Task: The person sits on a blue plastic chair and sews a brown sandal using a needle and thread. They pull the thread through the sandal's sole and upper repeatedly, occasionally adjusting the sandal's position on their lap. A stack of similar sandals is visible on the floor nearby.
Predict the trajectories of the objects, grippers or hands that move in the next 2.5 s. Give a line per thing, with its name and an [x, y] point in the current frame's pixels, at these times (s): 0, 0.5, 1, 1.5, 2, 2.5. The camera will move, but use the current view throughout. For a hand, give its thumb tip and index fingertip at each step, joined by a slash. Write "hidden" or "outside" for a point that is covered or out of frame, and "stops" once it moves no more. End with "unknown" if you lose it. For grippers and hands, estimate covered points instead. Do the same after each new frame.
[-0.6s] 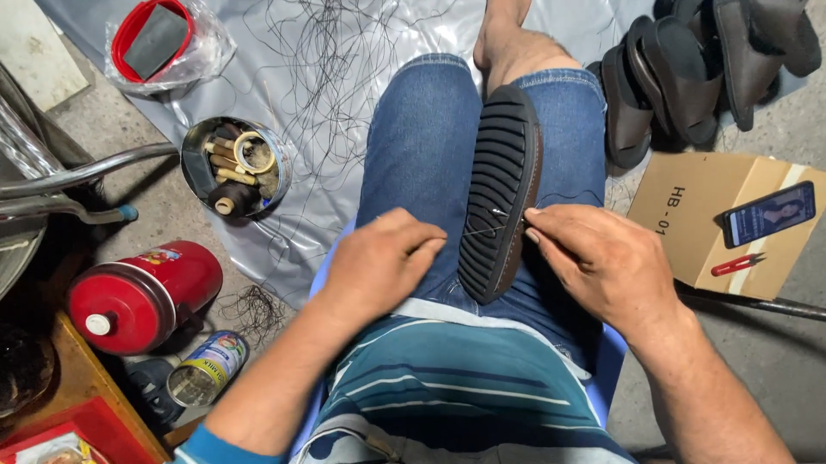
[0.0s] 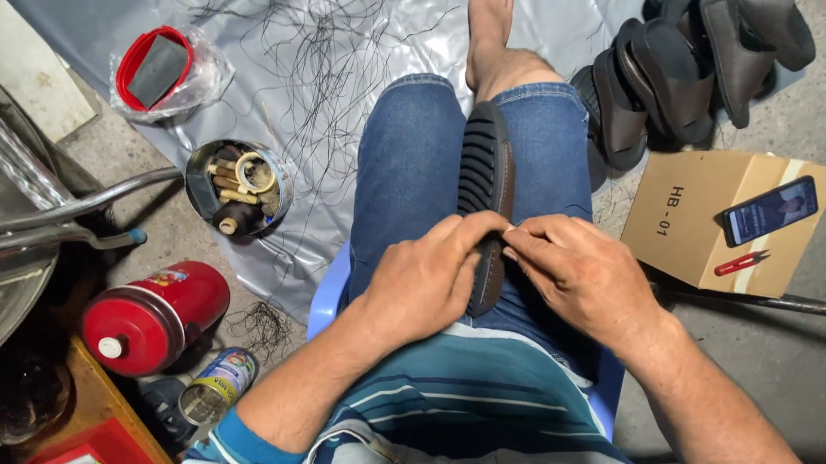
sewing awl needle with dark handle: [528, 226] [547, 222] [512, 242] [793, 172] [546, 246] [557, 253]
black sewing thread: [506, 237] [537, 230] [507, 241] [506, 242] [465, 376] hidden
left hand: [464, 260]/[500, 216] [518, 254]/[522, 225] [493, 261]/[498, 248] [471, 268]/[480, 242] [474, 389]/[501, 389] [458, 256]/[480, 224]
right hand: [514, 251]/[501, 240] [600, 256]/[554, 211] [520, 243]/[523, 226] [730, 147]/[736, 130] [512, 228]/[505, 224] [521, 247]/[516, 232]

